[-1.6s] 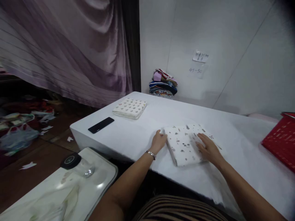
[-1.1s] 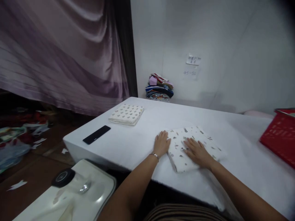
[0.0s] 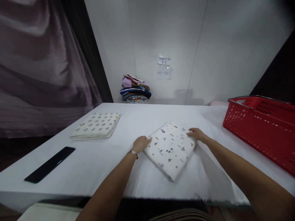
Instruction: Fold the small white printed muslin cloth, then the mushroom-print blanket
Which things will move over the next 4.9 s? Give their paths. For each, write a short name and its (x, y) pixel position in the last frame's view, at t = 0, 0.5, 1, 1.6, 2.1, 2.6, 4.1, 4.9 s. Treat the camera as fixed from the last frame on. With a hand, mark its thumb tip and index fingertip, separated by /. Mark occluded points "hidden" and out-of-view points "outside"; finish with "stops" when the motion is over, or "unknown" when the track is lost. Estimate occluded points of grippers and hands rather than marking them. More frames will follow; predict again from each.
white muslin cloth with flamingo and palm print: (171, 149) (172, 142) (171, 143) (170, 144) (169, 144) (169, 145) (171, 143) (172, 140)
left hand: (151, 139)/(148, 144) (159, 148)/(155, 157) (159, 140)/(156, 142) (159, 142)/(158, 144) (157, 142)/(158, 145) (158, 142)/(157, 144) (156, 142)/(156, 147) (153, 139)/(153, 145)
right hand: (188, 133)/(188, 131) (162, 129)/(161, 125) (158, 123)/(160, 128) (159, 125)/(159, 127) (157, 125)/(157, 127) (158, 125)/(158, 127) (155, 131)/(152, 128) (158, 143)/(157, 137)

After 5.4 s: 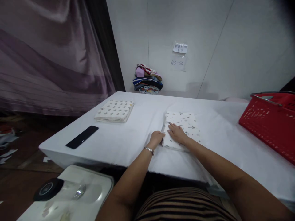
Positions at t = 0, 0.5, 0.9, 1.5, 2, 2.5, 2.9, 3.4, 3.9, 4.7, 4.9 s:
left hand: (165, 135)/(164, 138) (167, 130)/(164, 133) (166, 128)/(164, 131) (165, 125)/(164, 128) (164, 121)/(164, 124) (169, 117)/(166, 119) (166, 116)/(164, 119) (165, 113)/(164, 116) (165, 112)/(165, 114) (164, 122)/(162, 125) (169, 125)/(165, 129)
right hand: (168, 131)/(167, 129) (169, 133)/(168, 127) (171, 133)/(169, 128) (171, 135)/(169, 129) (173, 135)/(170, 128) (182, 130)/(181, 125) (184, 128)/(183, 123) (184, 121)/(183, 117) (182, 118)/(183, 114) (176, 139)/(174, 133) (173, 141)/(171, 135)

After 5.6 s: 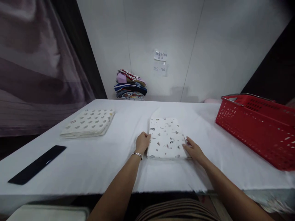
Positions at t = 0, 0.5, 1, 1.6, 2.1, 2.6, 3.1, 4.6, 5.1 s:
white muslin cloth with flamingo and palm print: (166, 138) (179, 136) stops
left hand: (150, 135)/(148, 138) (170, 143)/(169, 144) (166, 141)/(166, 143) (157, 132)/(157, 134) (157, 132)/(158, 134) (154, 132)/(157, 130) stops
right hand: (183, 143)/(186, 136) (198, 133)/(194, 126) (177, 149)/(174, 142) (163, 135)/(163, 135) (161, 135)/(161, 136) (162, 133)/(162, 136) (159, 132)/(160, 134) (156, 129)/(157, 131) (156, 130)/(156, 132)

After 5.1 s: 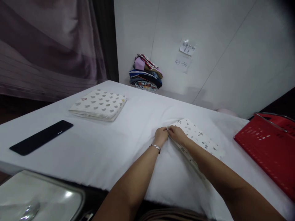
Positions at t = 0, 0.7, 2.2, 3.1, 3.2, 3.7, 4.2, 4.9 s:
left hand: (166, 131)/(169, 131) (172, 128)/(170, 132) (177, 142)/(178, 144) (180, 143)/(180, 145) (180, 143)/(180, 145) (180, 140)/(182, 144) (179, 141)/(180, 143) (178, 141)/(177, 144)
right hand: (170, 130)/(168, 132) (193, 158)/(189, 155) (188, 149)/(185, 148) (189, 147)/(187, 146) (189, 147)/(187, 146) (189, 148)/(187, 146) (185, 150)/(185, 147) (190, 148)/(187, 147)

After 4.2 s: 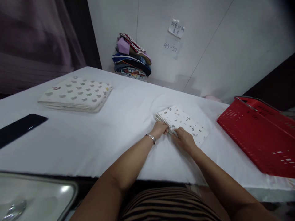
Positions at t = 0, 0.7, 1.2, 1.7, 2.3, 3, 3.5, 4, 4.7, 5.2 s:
left hand: (168, 127)/(168, 129) (167, 127)/(166, 130) (171, 129)/(169, 132) (170, 129)/(170, 130) (171, 128)/(171, 129) (167, 117)/(164, 120) (169, 116)/(166, 117) (164, 116)/(163, 119) (156, 120)/(165, 117) (160, 117)/(163, 119)
right hand: (173, 135)/(173, 132) (177, 133)/(175, 132) (178, 132)/(175, 130) (177, 133)/(174, 132) (175, 136)/(174, 131) (185, 145)/(179, 134) (188, 147)/(182, 137) (187, 148)/(180, 140) (195, 158)/(188, 146) (195, 146)/(194, 135)

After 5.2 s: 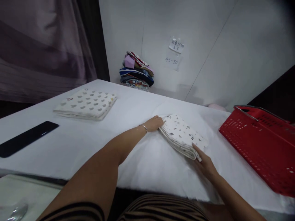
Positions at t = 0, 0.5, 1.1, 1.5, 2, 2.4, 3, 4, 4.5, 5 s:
white muslin cloth with flamingo and palm print: (183, 135) (178, 143) (163, 144) (164, 143) (164, 146) (165, 146) (165, 144) (164, 142) (163, 144) (164, 146)
left hand: (159, 125)/(162, 127) (155, 108)/(158, 101) (155, 120)/(153, 118) (149, 121)/(147, 124) (150, 123)/(148, 118) (148, 123)/(147, 121) (148, 127)/(151, 129) (150, 118)/(149, 117) stops
right hand: (194, 157)/(192, 144) (217, 130)/(215, 119) (184, 132)/(183, 128) (183, 130)/(181, 129) (182, 132)/(181, 130) (182, 133)/(180, 132) (183, 134)/(182, 134) (183, 132)/(180, 130) stops

